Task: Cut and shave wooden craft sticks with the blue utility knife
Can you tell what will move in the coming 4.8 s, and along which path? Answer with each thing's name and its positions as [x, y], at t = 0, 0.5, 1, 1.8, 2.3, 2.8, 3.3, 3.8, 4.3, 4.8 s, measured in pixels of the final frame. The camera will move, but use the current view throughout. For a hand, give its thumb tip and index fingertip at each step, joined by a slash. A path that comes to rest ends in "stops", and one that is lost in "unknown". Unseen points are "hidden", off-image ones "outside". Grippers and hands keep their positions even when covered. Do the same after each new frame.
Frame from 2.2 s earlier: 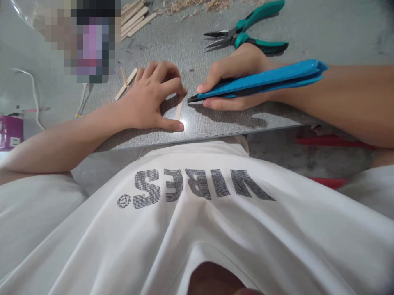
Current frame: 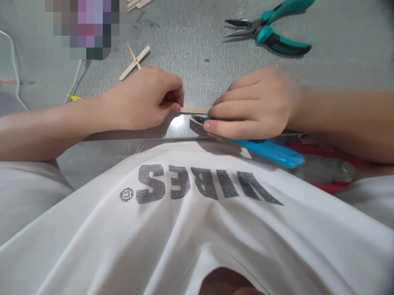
blue utility knife: [247, 143] [242, 144] [241, 144] [243, 140] stops
left hand: [176, 106]/[176, 110] [177, 108]/[176, 114] [173, 104]/[176, 113] [169, 107]/[168, 117] [175, 114]/[160, 118] [171, 114]/[163, 120] [171, 111]/[166, 119] [173, 112]/[167, 121] [177, 112]/[168, 119] [178, 111]/[166, 117]
right hand: [212, 131]/[204, 127] [205, 127]/[205, 124] [204, 131]/[205, 122] [204, 124]/[195, 120] [207, 124]/[196, 117] [209, 128]/[194, 120] [204, 131]/[197, 125] [205, 129]/[201, 122] [208, 126]/[199, 123] [205, 123]/[202, 121]

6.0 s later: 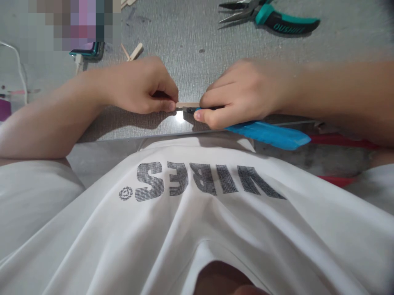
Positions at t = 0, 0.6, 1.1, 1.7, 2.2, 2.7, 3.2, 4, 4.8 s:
blue utility knife: [248, 129] [249, 129] [248, 129] [246, 130] [249, 132] [250, 131] [252, 130] [257, 129] [261, 128]
wooden craft stick: [187, 105] [188, 105] [189, 100] [188, 98] [183, 97] [185, 99] [188, 92] stops
left hand: [170, 108]/[166, 114] [171, 108]/[166, 113] [172, 100]/[166, 109] [175, 103]/[167, 107] [192, 91]/[174, 100] [206, 86]/[185, 96] [191, 119]/[192, 88] [190, 117]/[204, 77] [196, 118]/[195, 83]
right hand: [207, 117]/[205, 113] [207, 117]/[201, 111] [208, 116]/[206, 112] [206, 117]/[198, 110] [208, 124]/[201, 111] unknown

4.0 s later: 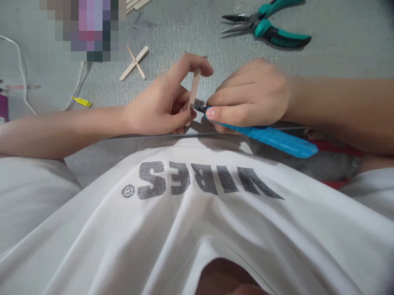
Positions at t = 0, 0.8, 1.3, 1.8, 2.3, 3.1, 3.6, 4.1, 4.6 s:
wooden craft stick: [193, 97] [193, 96] [193, 97] [193, 97] [193, 97] [194, 104] [190, 115] [190, 116] [190, 113]
left hand: [192, 119]/[206, 81] [198, 121]/[198, 87] [198, 124]/[199, 87] [202, 126]/[199, 87] [198, 126]/[203, 87] [185, 121]/[179, 118] [181, 124]/[177, 124] [181, 124]/[174, 125] [177, 117]/[172, 119]
right hand: [212, 120]/[204, 115] [212, 112]/[223, 115] [211, 113]/[222, 115] [212, 114]/[223, 113] [210, 114]/[220, 113] [215, 124]/[210, 117] [209, 129]/[206, 122] [207, 129]/[204, 129] [211, 123]/[203, 126]

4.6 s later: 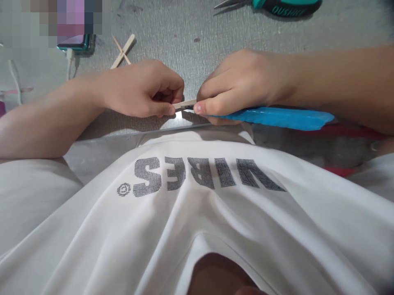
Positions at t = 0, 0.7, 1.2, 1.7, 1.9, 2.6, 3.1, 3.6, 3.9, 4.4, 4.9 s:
blue utility knife: [259, 116] [257, 116] [257, 115] [257, 116] [257, 116] [257, 116] [256, 116] [255, 114] [256, 114] [269, 104] [269, 61]
wooden craft stick: [185, 104] [185, 105] [186, 104] [185, 105] [185, 105] [184, 105] [185, 89] [185, 79] [185, 79] [182, 69] [165, 54]
left hand: [172, 110]/[168, 113] [171, 111]/[169, 113] [172, 117]/[170, 113] [169, 118]/[169, 113] [169, 119]/[169, 113] [171, 116]/[167, 113] [193, 111]/[169, 103] [192, 107]/[174, 99] [197, 97]/[172, 99] [205, 85]/[166, 90] [199, 66]/[160, 80]
right hand: [206, 113]/[202, 117] [207, 114]/[204, 117] [188, 109]/[216, 116] unknown

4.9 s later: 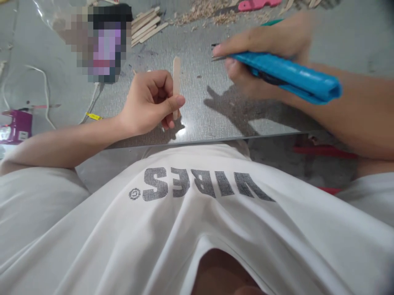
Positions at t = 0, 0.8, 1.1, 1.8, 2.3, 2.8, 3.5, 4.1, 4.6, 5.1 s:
blue utility knife: [256, 96] [248, 24] [233, 34] [217, 53] [218, 49] [220, 75] [210, 90] [212, 92] [212, 95] [209, 101]
wooden craft stick: [176, 88] [174, 81] [170, 78] [171, 80] [171, 79] [176, 79] [186, 86] [189, 87] [190, 90] [189, 98]
left hand: [202, 98]/[170, 104] [197, 85]/[171, 95] [195, 81]/[169, 93] [194, 72]/[175, 89] [193, 75]/[175, 90] [187, 75]/[178, 98] [197, 83]/[185, 103] [203, 86]/[187, 107] [203, 89]/[190, 115] [208, 99]/[191, 122]

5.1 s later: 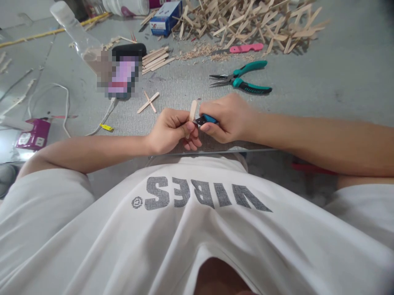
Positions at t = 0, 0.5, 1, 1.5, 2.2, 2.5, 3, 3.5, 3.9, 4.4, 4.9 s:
blue utility knife: [209, 120] [211, 118] [214, 114] [208, 142] [203, 143] [202, 147] [219, 101] [223, 101] [214, 103] stops
wooden craft stick: [191, 117] [194, 118] [190, 121] [195, 109] [199, 116] [200, 117] [193, 117] [193, 101] stops
left hand: [208, 120]/[193, 136] [206, 121]/[194, 138] [206, 135]/[198, 140] [203, 149]/[201, 112] [195, 158]/[212, 113] [198, 157]/[212, 116] [200, 138]/[206, 125] [204, 106]/[191, 123] [205, 105]/[182, 127] stops
right hand: [199, 131]/[206, 122] [203, 130]/[208, 122] [205, 126]/[208, 117] [198, 138]/[191, 139] [186, 144]/[177, 146] [185, 146]/[177, 148] [195, 115]/[208, 107] [206, 119]/[214, 106] [202, 117]/[207, 109] stops

